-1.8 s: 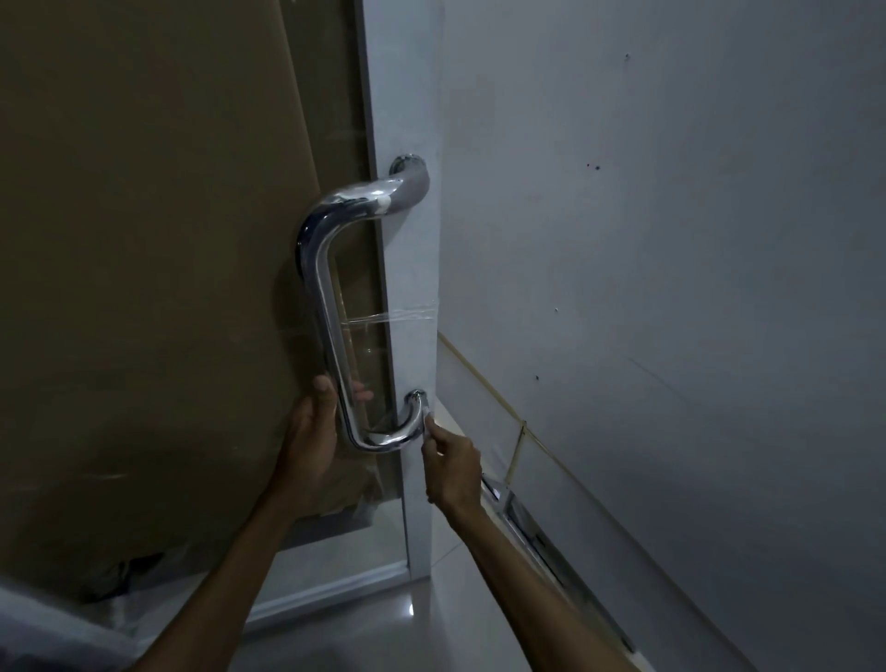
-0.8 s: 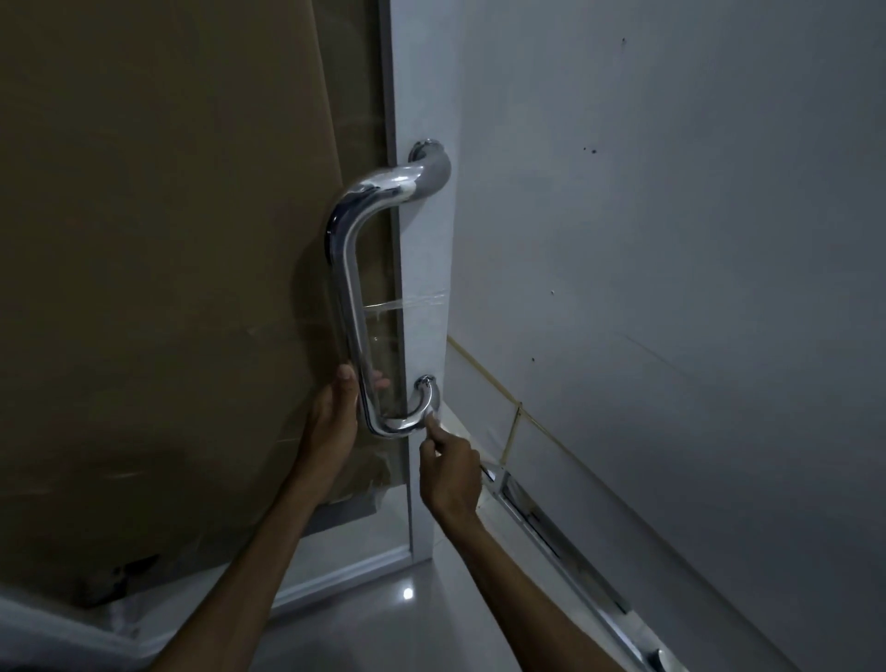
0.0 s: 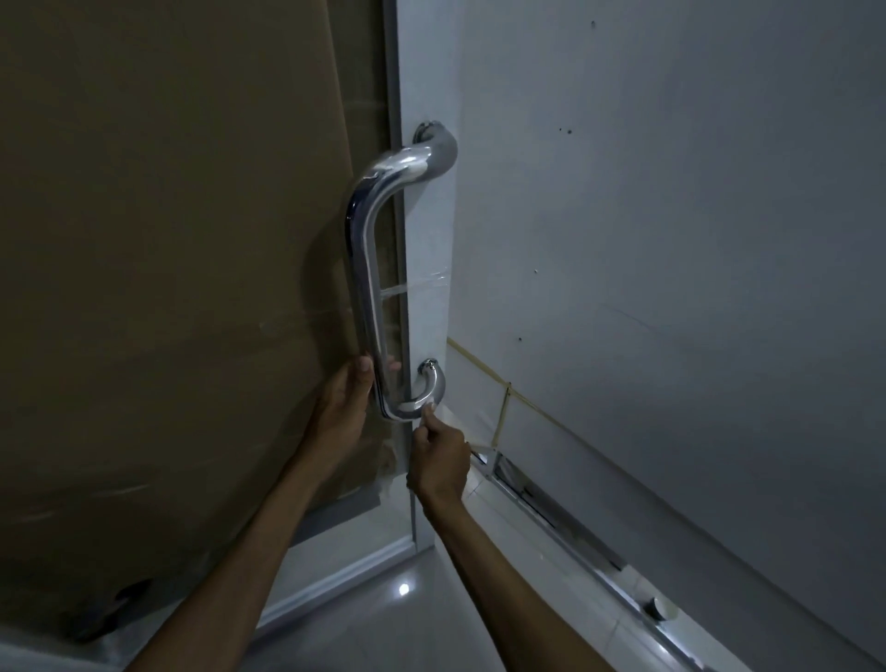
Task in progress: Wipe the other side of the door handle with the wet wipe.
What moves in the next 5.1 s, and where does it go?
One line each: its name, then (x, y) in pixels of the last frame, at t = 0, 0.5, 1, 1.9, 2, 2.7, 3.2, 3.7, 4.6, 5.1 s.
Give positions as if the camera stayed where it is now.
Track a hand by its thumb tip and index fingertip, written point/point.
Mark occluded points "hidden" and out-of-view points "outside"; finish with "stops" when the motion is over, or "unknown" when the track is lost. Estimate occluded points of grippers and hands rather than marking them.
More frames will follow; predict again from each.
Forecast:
white wet wipe: (428, 406) (397, 417) (383, 384) (396, 401) (403, 401) (417, 390) (400, 337) (345, 190) (369, 374) (370, 461)
cardboard-covered glass door with chrome handle: (235, 291) (217, 290) (201, 299) (180, 299) stops
left hand: (366, 355)/(393, 361) (369, 361)/(393, 360) (365, 400)/(381, 381) (370, 391)/(370, 380) (371, 390)/(371, 377) (371, 391)/(371, 381) (349, 360)/(347, 349) (335, 277)/(336, 263) (337, 371)/(355, 355) (352, 379)/(349, 352)
right hand: (432, 423)/(414, 411) (393, 426)/(375, 425) (390, 386)/(392, 384) (411, 421)/(395, 397) (431, 423)/(413, 389) (441, 405)/(419, 386) (417, 346)/(416, 324) (389, 212)/(355, 168) (389, 398)/(365, 388) (386, 458)/(376, 462)

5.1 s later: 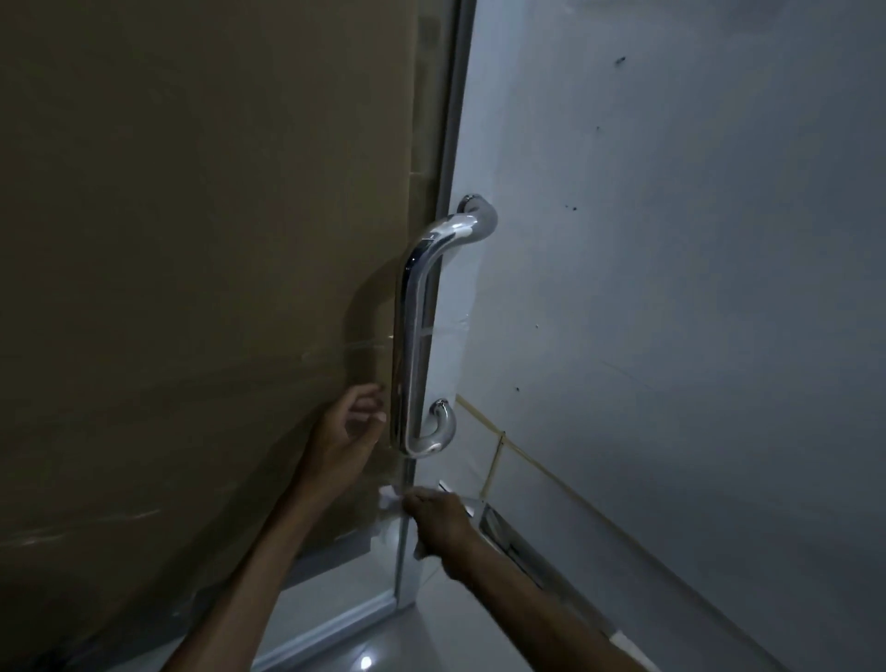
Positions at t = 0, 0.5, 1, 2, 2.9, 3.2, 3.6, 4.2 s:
white wet wipe: (389, 497) (394, 460) (414, 467) (457, 411) (415, 431) (426, 354) (477, 208) (411, 350)
left hand: (381, 414)/(382, 388) (409, 413)/(405, 403) (411, 412)/(404, 399) (410, 414)/(408, 402) (408, 414)/(409, 407) (383, 393)/(395, 384) (373, 304)/(389, 297) (381, 294)/(397, 282)
right hand: (404, 495)/(395, 498) (382, 456)/(395, 456) (415, 465)/(431, 477) (464, 420)/(460, 408) (420, 466)/(415, 434) (433, 390)/(430, 361) (504, 229)/(498, 193) (433, 379)/(390, 355)

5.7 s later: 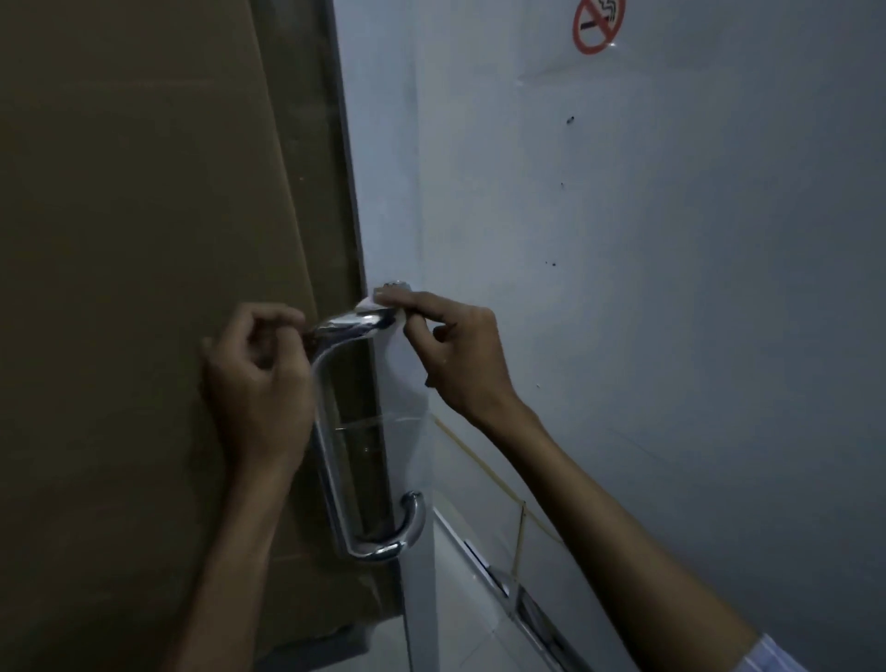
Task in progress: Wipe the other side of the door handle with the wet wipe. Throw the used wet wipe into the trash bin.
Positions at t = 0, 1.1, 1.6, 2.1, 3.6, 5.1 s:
white wet wipe: (372, 301) (476, 298) (416, 299) (339, 332) (241, 350) (256, 492)
cardboard-covered glass door with chrome handle: (208, 367) (317, 374) (317, 374) (317, 374) (317, 374) hidden
left hand: (285, 336)/(303, 327) (459, 284)/(455, 270) (401, 293)/(395, 285) (335, 329)/(324, 322) (239, 348)/(234, 349) (257, 494)/(259, 496)
right hand: (412, 306)/(387, 286) (495, 294)/(481, 288) (431, 295)/(419, 293) (354, 323)/(342, 326) (245, 347)/(235, 349) (263, 492)/(258, 492)

